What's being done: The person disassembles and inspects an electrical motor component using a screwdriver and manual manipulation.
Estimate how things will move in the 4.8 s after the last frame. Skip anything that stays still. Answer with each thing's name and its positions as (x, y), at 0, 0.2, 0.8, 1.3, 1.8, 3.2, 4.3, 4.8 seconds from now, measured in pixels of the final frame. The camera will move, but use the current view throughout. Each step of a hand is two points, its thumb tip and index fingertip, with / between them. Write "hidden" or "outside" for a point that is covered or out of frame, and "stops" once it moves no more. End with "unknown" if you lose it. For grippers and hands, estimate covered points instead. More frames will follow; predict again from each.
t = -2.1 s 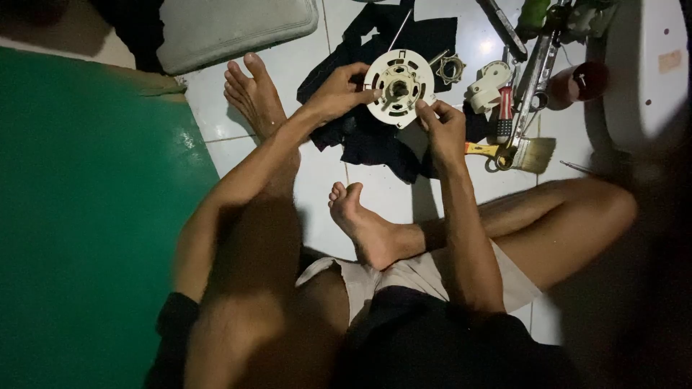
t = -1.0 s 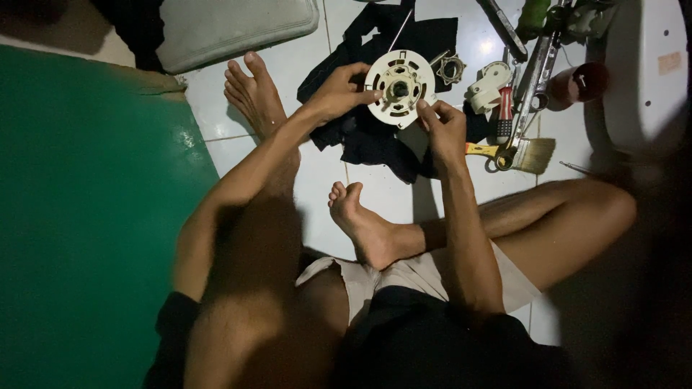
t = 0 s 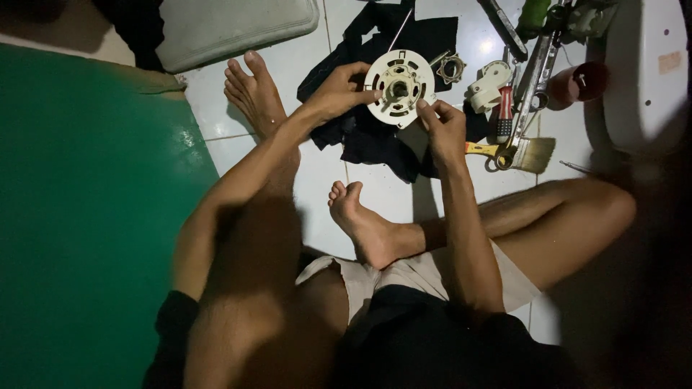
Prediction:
white round slotted motor cover: (399, 88) (399, 87) (399, 93) (400, 96) (439, 94) (399, 88) stops
left hand: (378, 98)/(379, 76) (379, 98)/(379, 76) (376, 104)/(379, 77) (378, 112)/(380, 77) (385, 110)/(389, 74) (371, 99)/(374, 76) (367, 122)/(376, 65) (371, 120)/(376, 65)
right hand: (422, 102)/(421, 121) (421, 103)/(421, 122) (420, 107)/(418, 122) (425, 109)/(421, 116) (452, 107)/(438, 96) (427, 100)/(427, 114) (425, 102)/(421, 111) (424, 100)/(416, 112)

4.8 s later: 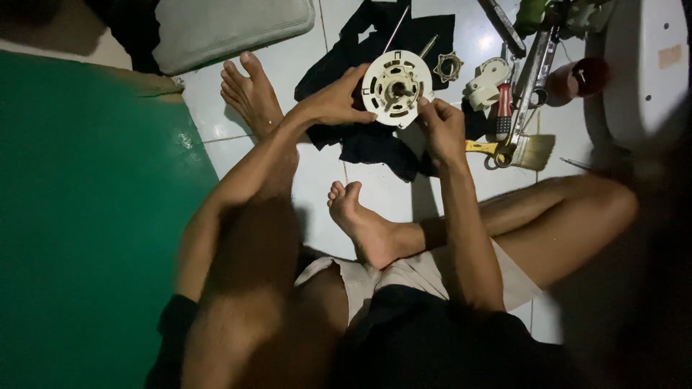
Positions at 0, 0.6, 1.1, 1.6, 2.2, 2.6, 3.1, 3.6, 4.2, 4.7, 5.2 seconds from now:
left hand: (370, 121)/(375, 66) (378, 114)/(375, 71) (380, 112)/(376, 74) (381, 115)/(377, 76) (381, 116)/(376, 76) (374, 121)/(374, 72) (373, 122)/(373, 71) (375, 122)/(375, 70) (379, 118)/(375, 72) (385, 119)/(379, 68) (383, 111)/(377, 47)

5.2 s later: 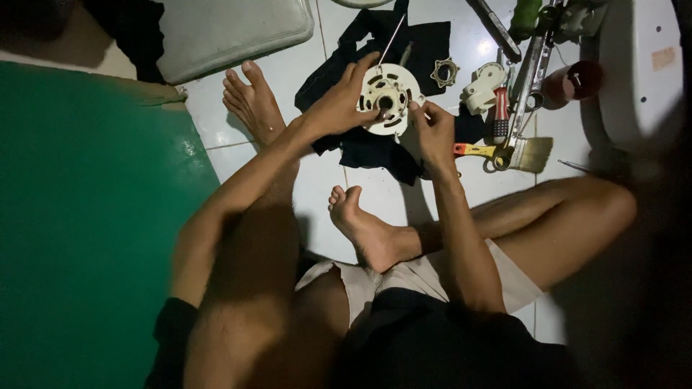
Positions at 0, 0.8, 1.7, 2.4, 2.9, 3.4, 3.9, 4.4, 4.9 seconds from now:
metal electric motor with shaft: (386, 103) (387, 97) (387, 95) (389, 95) (387, 90) stops
left hand: (382, 116)/(374, 54) (382, 111)/(386, 83) (385, 109)/(388, 82) (380, 109)/(391, 82) (389, 102)/(389, 78) stops
right hand: (413, 105)/(413, 124) (416, 98)/(414, 119) (416, 96)/(413, 118) (418, 96)/(413, 117) (553, 78)/(545, 76) (443, 154)/(449, 149) (399, 170)/(391, 150) (467, 148)/(468, 145) (452, 144)/(453, 135)

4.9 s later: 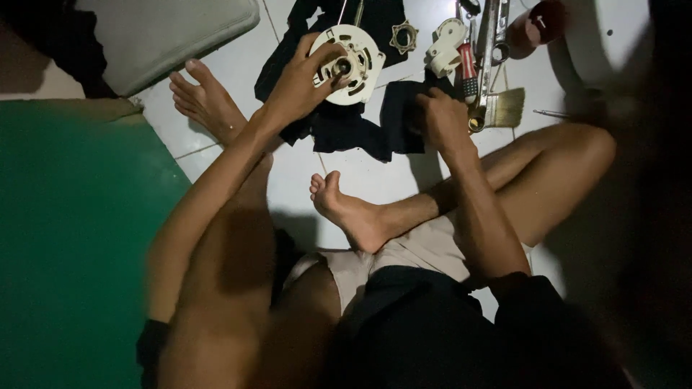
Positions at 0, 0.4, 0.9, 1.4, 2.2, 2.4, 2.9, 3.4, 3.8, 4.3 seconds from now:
small screw: hidden hidden (439, 77) (419, 89) (357, 53) hidden hidden hidden (366, 46) (362, 50)
left hand: (345, 82)/(343, 54) (347, 82)/(343, 55) (346, 84)/(343, 55) (345, 89)/(347, 60) (345, 88)/(349, 59) (344, 87)/(347, 58) (347, 89)/(348, 60) (345, 86)/(345, 57) (359, 113)/(345, 47) (352, 110)/(347, 50)
right hand: (422, 114)/(421, 104) (427, 110)/(421, 95) (440, 83)/(435, 81) (423, 96)/(421, 91) (368, 60)/(360, 50) (387, 42)/(390, 33) (381, 49)/(383, 40) (373, 52)/(372, 47) (371, 48)/(369, 42) (366, 49)/(367, 46)

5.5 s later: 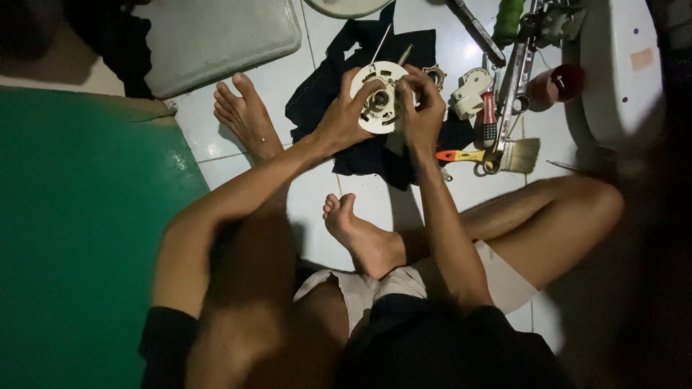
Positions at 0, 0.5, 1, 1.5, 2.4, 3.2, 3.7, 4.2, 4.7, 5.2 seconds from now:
right hand: (400, 85)/(403, 77) (395, 86)/(399, 80) (393, 87)/(394, 80) (387, 84)/(388, 81) (395, 91)/(391, 78) (389, 87)/(392, 80) (393, 86)/(393, 79) (391, 87)/(399, 85) stops

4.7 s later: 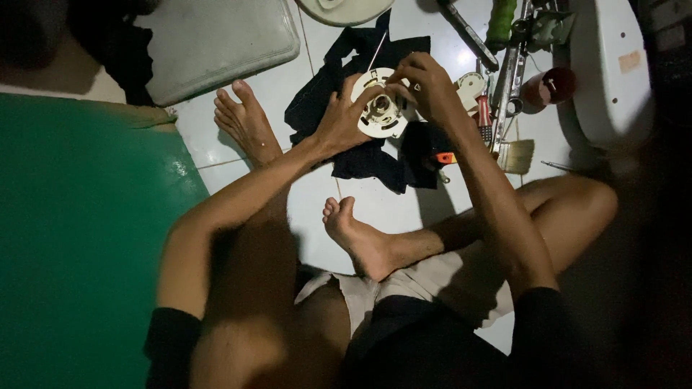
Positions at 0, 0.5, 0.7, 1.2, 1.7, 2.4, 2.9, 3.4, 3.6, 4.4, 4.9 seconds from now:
left hand: (381, 131)/(383, 89) (382, 131)/(383, 88) (381, 130)/(382, 88) (379, 129)/(384, 88) (383, 128)/(372, 81) (384, 130)/(369, 67) (384, 128)/(370, 69) (382, 127)/(367, 66) (381, 126)/(368, 66) (381, 113)/(380, 80) (381, 106)/(379, 98)
right hand: (390, 87)/(394, 84) (394, 90)/(396, 87) (396, 97)/(395, 89) (395, 90)/(401, 89) (387, 88)/(398, 84) (389, 90)/(398, 84) (391, 86)/(398, 84) (404, 75)/(407, 70) stops

